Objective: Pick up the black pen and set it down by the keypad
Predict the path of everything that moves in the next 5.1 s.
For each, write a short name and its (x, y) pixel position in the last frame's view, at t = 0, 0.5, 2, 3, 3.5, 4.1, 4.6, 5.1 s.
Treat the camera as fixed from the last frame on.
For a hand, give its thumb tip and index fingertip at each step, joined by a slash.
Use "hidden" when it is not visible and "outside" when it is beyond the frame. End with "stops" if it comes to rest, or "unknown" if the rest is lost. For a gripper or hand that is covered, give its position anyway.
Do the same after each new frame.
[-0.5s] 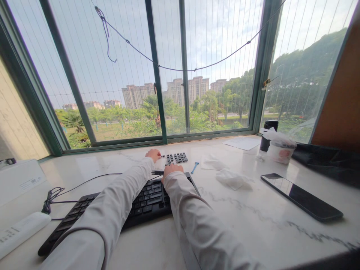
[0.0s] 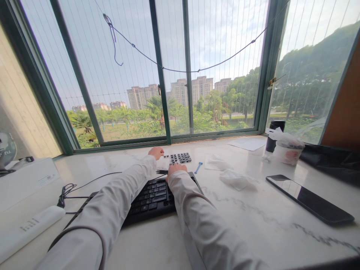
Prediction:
black pen-like tool: (163, 172) (164, 168) (167, 157) (159, 165) (170, 157) (165, 160) (166, 170) (164, 173)
small black keycap: hidden hidden hidden hidden hidden (154, 173) (148, 170) (163, 157)
left hand: (164, 155)/(164, 154) (153, 165)/(152, 164) (159, 184)/(160, 183) (159, 185)/(160, 183) (159, 186)/(159, 182) (154, 174)/(157, 174) (146, 172)/(148, 171) (161, 160)/(161, 158)
right hand: (168, 175)/(168, 170) (170, 172)/(170, 169) (157, 158)/(166, 168) (148, 169)/(159, 178) (157, 158)/(168, 169) (158, 167)/(162, 170) (171, 175)/(173, 172) unknown

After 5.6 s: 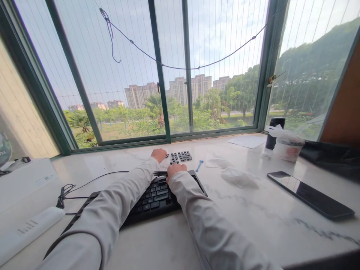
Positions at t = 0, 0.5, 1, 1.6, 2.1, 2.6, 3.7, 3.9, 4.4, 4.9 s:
black pen-like tool: (162, 173) (162, 173) (164, 170) (169, 154) (181, 154) (176, 158) (167, 159) (166, 159) (169, 158) (173, 157)
left hand: (168, 156)/(166, 158) (167, 156)/(166, 157) (162, 153)/(161, 154) (160, 182)/(162, 181) (164, 188)/(165, 185) stops
right hand: (169, 176)/(169, 172) (169, 177)/(168, 171) (169, 175)/(170, 170) (162, 155)/(165, 164) (171, 151)/(177, 163) (167, 159)/(173, 168) unknown

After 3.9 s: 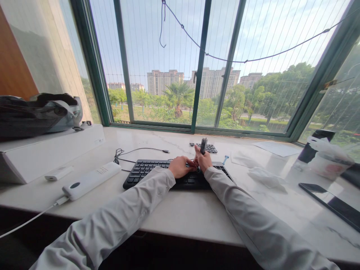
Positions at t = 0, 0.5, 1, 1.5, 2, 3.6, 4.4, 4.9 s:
black pen-like tool: (203, 146) (206, 146) (209, 146) (204, 146) (199, 154) hidden (204, 147) (200, 150)
left hand: (197, 170)/(196, 168) (197, 170)/(195, 167) (197, 170)/(196, 168) (197, 170)/(195, 168) (196, 168)/(194, 169) (197, 171)/(195, 169) (193, 160)/(195, 158) (192, 160)/(193, 155)

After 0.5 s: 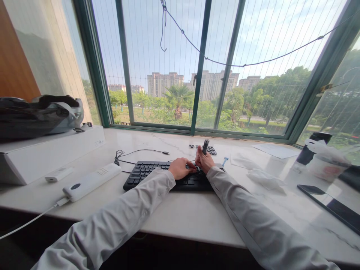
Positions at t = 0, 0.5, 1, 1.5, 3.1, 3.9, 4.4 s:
black pen-like tool: (205, 147) (208, 147) (204, 147) (199, 155) hidden (203, 149) (200, 152)
left hand: (197, 171)/(195, 168) (196, 171)/(195, 169) (196, 171)/(195, 169) (196, 170)/(194, 170) (196, 172)/(195, 170) (193, 161)/(195, 159) (192, 161)/(192, 156)

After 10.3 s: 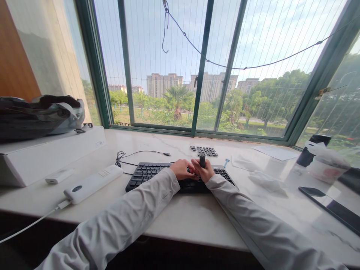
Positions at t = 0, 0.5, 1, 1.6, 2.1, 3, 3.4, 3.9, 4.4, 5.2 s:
wide black keycap: hidden hidden (196, 158) (195, 157) (195, 161) (194, 160) (194, 161) (189, 159) (188, 152) (196, 152)
left hand: (198, 179)/(194, 176) (199, 178)/(193, 176) (197, 163)/(196, 162) (194, 158)/(194, 164) (195, 158)/(196, 163) (195, 164)/(195, 160) (196, 166)/(195, 158) (190, 163)/(190, 158) (188, 155)/(188, 153) (195, 154)/(193, 152)

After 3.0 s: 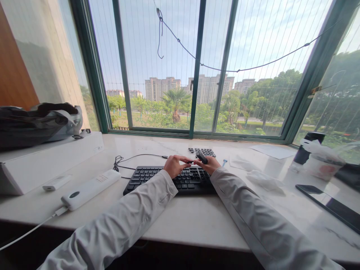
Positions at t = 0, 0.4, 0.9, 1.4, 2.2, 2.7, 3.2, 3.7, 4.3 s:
wide black keycap: (191, 162) (191, 162) (186, 161) (186, 154) (194, 154) stops
left hand: (192, 165)/(193, 161) (194, 168)/(192, 160) (188, 165)/(188, 160) (186, 157)/(186, 155) (193, 155)/(191, 154) stops
right hand: (194, 162)/(196, 165) (195, 162)/(196, 162) (207, 164)/(208, 164) (210, 167)/(210, 163) stops

